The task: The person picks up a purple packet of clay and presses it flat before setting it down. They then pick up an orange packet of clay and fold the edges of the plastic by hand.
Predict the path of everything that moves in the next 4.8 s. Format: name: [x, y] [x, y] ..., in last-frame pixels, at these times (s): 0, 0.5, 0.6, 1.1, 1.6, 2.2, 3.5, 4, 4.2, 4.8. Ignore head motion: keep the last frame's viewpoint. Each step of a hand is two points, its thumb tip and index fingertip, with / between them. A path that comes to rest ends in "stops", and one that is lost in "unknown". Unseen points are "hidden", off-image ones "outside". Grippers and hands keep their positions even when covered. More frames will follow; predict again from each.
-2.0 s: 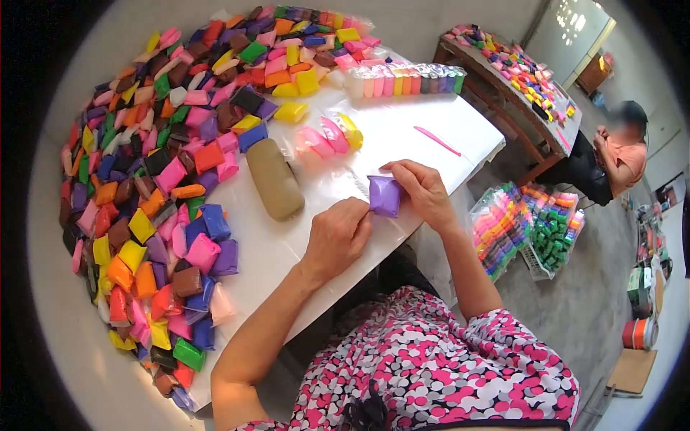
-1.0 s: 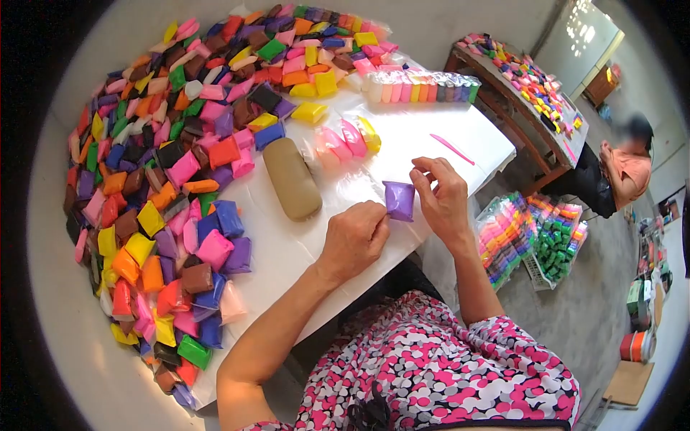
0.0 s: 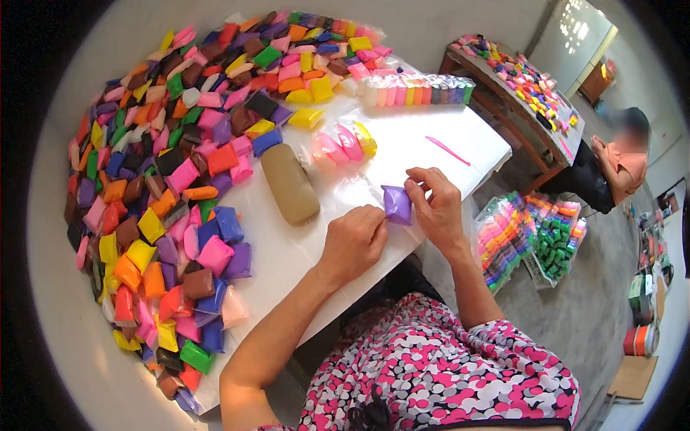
purple clay packet: [397, 205] [397, 205] [397, 205] [395, 208] [396, 209] [396, 203] [292, 102] [285, 102] stops
right hand: [409, 184]/[411, 174] [414, 184]/[415, 175] [415, 183]/[414, 176] [410, 186]/[412, 181] [410, 188]/[413, 182] [415, 182]/[417, 173] [285, 95]/[294, 88] [301, 92]/[308, 90] [287, 106]/[289, 104] [275, 110]/[277, 107]

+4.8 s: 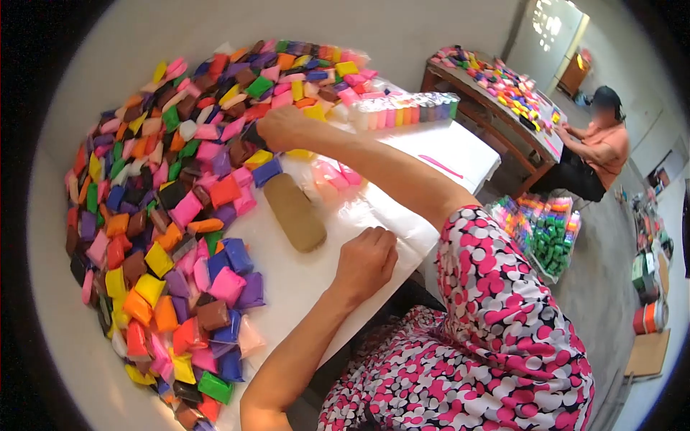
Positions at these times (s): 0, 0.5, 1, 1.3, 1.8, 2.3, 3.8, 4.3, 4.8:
orange clay packet: [283, 114] [283, 114] [283, 114] [283, 114] [283, 114] [283, 114] [405, 203] [396, 220] [389, 222]
left hand: [390, 250]/[390, 243] [390, 249]/[390, 243] [390, 250]/[388, 245] [391, 250]/[387, 245] [393, 253]/[390, 248] [395, 253]/[391, 246] [395, 229]/[386, 217] [384, 234]/[380, 227] [381, 233]/[376, 229]
right hand: [273, 141]/[273, 137] [275, 144]/[275, 141] [287, 131]/[289, 129] [307, 100]/[311, 99] [301, 102]/[302, 101] [297, 113]/[295, 108] [422, 190]/[425, 185] [408, 204]/[414, 202] [399, 232]/[409, 226]

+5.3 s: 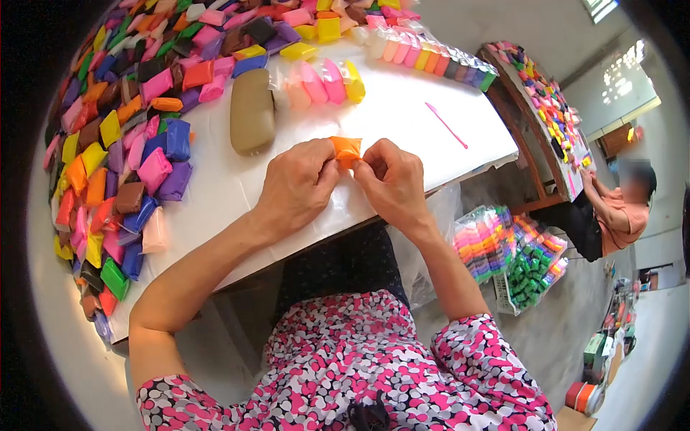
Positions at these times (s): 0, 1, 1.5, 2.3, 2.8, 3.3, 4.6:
orange clay packet: [345, 151] [358, 141] [362, 150] [357, 159] [355, 169] [356, 163] [340, 165]
left hand: [334, 164]/[326, 162] [334, 169]/[331, 166] [338, 174]/[335, 178] [331, 139]/[344, 147] [330, 146]/[334, 153] [327, 145]/[328, 153] [325, 143]/[322, 153]
right hand: [358, 164]/[369, 165] [366, 166]/[379, 173] [372, 176]/[385, 190] [378, 186]/[381, 180] [382, 191]/[385, 189] [386, 165]/[395, 150] [342, 156]/[345, 153]

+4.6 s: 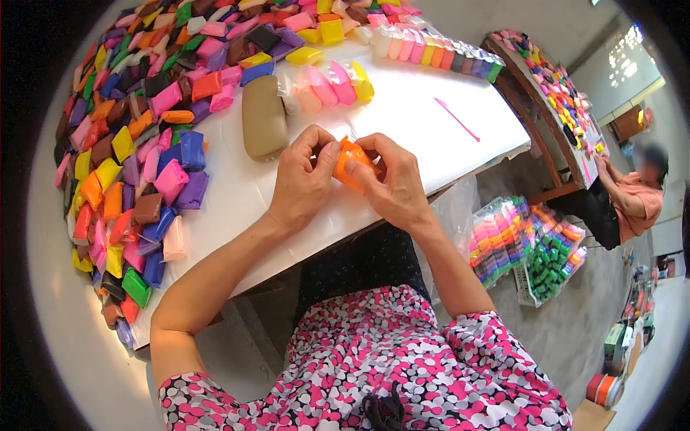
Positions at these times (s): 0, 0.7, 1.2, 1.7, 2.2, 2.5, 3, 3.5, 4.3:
orange clay packet: [354, 165] [351, 165] [349, 167] [339, 170] [338, 173] [335, 175] [354, 161] [348, 159] [342, 163]
right hand: [355, 157]/[358, 153] [357, 159]/[362, 148] [360, 156]/[366, 151] [352, 158]/[356, 156] [349, 154]/[354, 154] [346, 153]/[352, 156] [347, 156]/[355, 138] [346, 156]/[355, 143] [354, 146]/[356, 147]

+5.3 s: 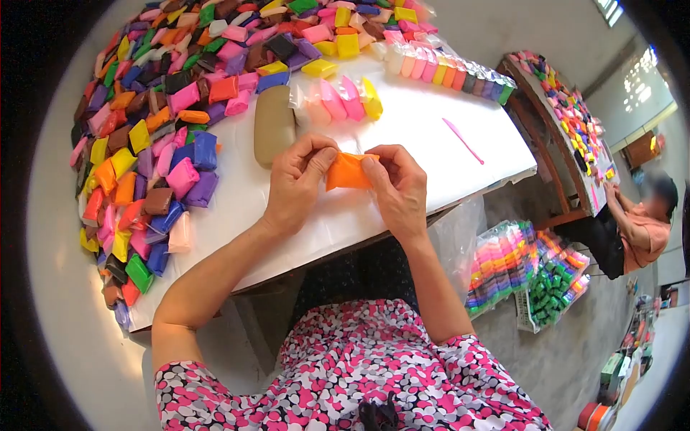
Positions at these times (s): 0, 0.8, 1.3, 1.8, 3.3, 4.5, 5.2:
orange clay packet: [349, 171] [352, 166] [361, 163] [346, 159] [338, 166] [350, 178] [341, 183]
left hand: [332, 147]/[337, 155] [331, 140]/[334, 155] [340, 156]/[342, 160] [336, 153]/[338, 153] [333, 149]/[339, 155] [347, 167]/[346, 159] [341, 167]/[339, 167]
right hand: [365, 159]/[369, 155] [378, 160]/[379, 164] [384, 158]/[384, 160] [361, 161]/[365, 151] [353, 154]/[356, 146] [359, 164]/[361, 149] [354, 167]/[355, 160]

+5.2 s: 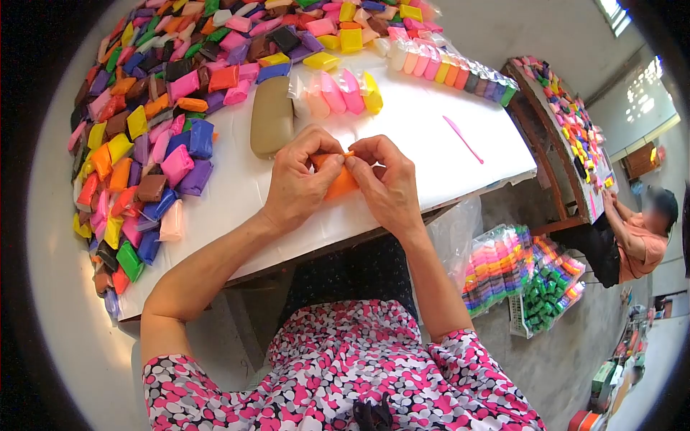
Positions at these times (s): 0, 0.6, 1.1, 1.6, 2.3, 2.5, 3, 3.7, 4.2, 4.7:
left hand: [338, 158]/[336, 158] [340, 160]/[337, 157] [340, 164]/[340, 160] [338, 162]/[336, 161] [337, 162]/[336, 158] [338, 161]/[335, 161] [339, 158]/[337, 163] [338, 155]/[337, 161] [338, 157]/[338, 161] [331, 146]/[335, 141]

